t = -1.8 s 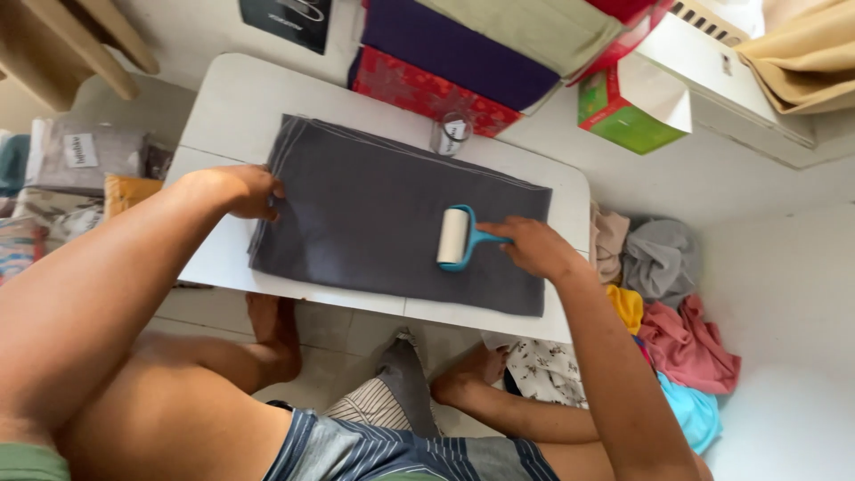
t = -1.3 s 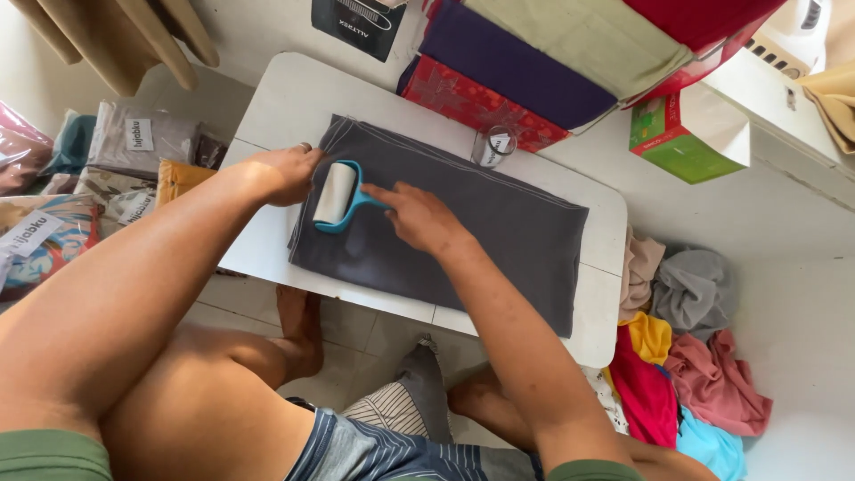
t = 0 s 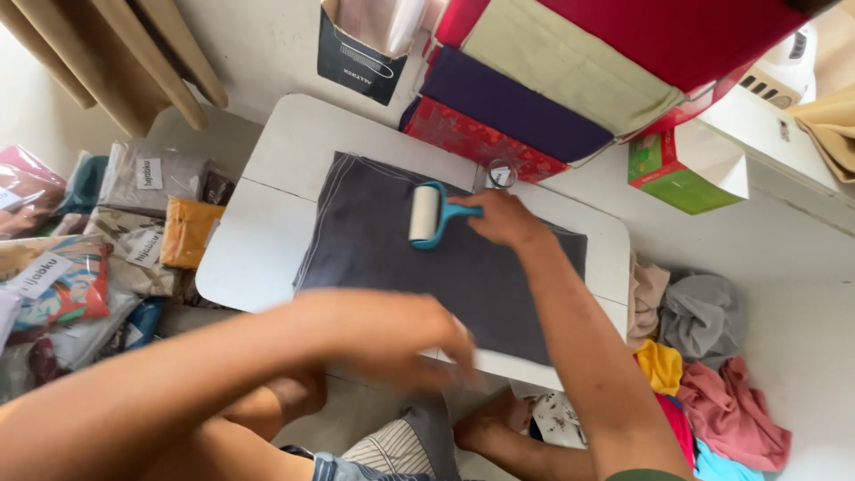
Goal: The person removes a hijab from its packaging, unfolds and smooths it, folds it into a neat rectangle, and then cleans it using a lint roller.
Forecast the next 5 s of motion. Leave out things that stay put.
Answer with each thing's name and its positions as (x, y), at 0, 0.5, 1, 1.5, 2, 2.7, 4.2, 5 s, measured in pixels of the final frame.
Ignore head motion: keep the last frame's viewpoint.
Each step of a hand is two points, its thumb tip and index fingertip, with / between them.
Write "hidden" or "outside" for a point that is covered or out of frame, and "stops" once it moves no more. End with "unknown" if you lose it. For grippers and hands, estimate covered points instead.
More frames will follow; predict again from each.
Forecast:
blue lint roller with white roll: (433, 215) (371, 223) (392, 211) (468, 213) (609, 282) (586, 282) (393, 260) (377, 267)
left hand: (435, 372)/(460, 377) (253, 440)/(283, 433) (424, 352)/(431, 340) (338, 246)/(355, 221) (337, 243)/(347, 227) (334, 234)/(338, 226) (320, 235)/(320, 222) (326, 219)/(342, 217)
right hand: (476, 223)/(453, 205) (423, 224)/(391, 208) (431, 210)/(415, 205) (508, 234)/(492, 208) (638, 309)/(633, 283) (601, 307)/(606, 286) (434, 280)/(411, 255) (411, 284)/(388, 264)

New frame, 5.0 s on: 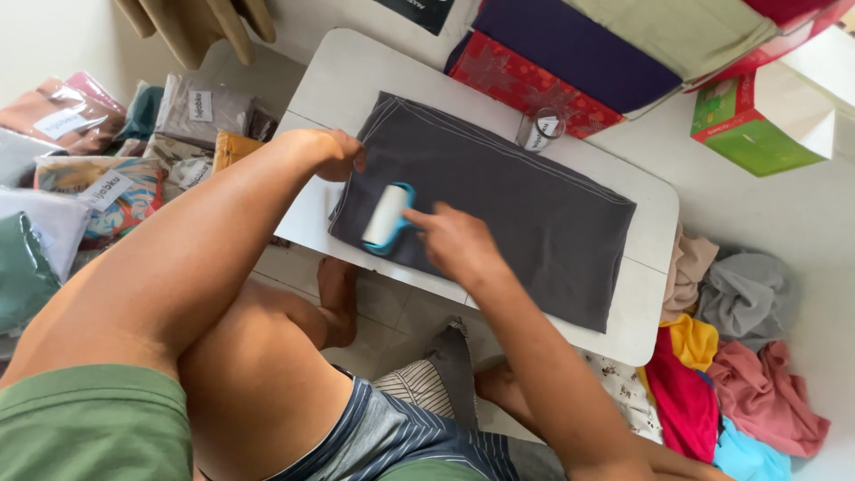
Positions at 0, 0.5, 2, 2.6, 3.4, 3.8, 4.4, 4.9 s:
blue lint roller with white roll: (393, 219) (429, 235) (586, 308) (615, 203) (608, 230) (611, 233) (561, 237) (587, 188)
left hand: (341, 169)/(357, 168) (342, 204)/(352, 209) (350, 182)/(358, 165) (352, 179)/(360, 162) (354, 177)/(363, 161) (361, 183)/(366, 157) stops
right hand: (427, 237)/(404, 216) (469, 260)/(449, 234) (615, 323)/(616, 303) (622, 232)/(632, 212) (618, 256)/(631, 236) (615, 270)/(626, 248) (568, 264)/(575, 244) (602, 214)/(601, 188)

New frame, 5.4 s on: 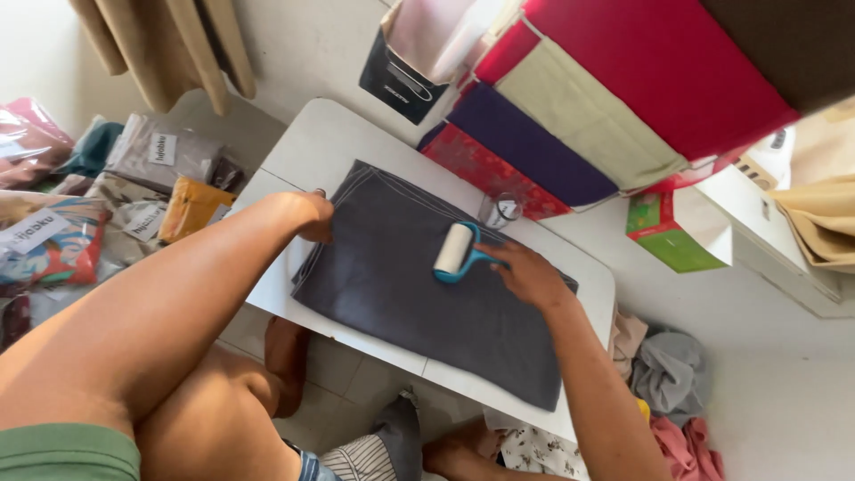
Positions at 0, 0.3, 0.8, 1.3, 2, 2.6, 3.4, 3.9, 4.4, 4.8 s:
blue lint roller with white roll: (461, 251) (380, 195) (358, 184) (508, 269) (517, 311) (333, 235) (561, 362) (496, 352) (311, 278) (395, 304)
left hand: (327, 242)/(321, 218) (329, 235)/(325, 223) (328, 256)/(331, 248) (322, 253)/(318, 244) (302, 230)/(306, 228) (307, 220)/(309, 210) (304, 252)/(318, 233) (303, 235)/(305, 220) (315, 221)/(318, 215) (297, 261)/(312, 256)
right hand: (498, 265)/(476, 243) (418, 207)/(397, 189) (398, 200)/(375, 178) (541, 295)/(531, 272) (556, 329)/(533, 308) (377, 253)/(348, 230) (598, 389)/(579, 366) (535, 375)/(511, 356) (355, 300)/(327, 277) (433, 333)/(411, 307)

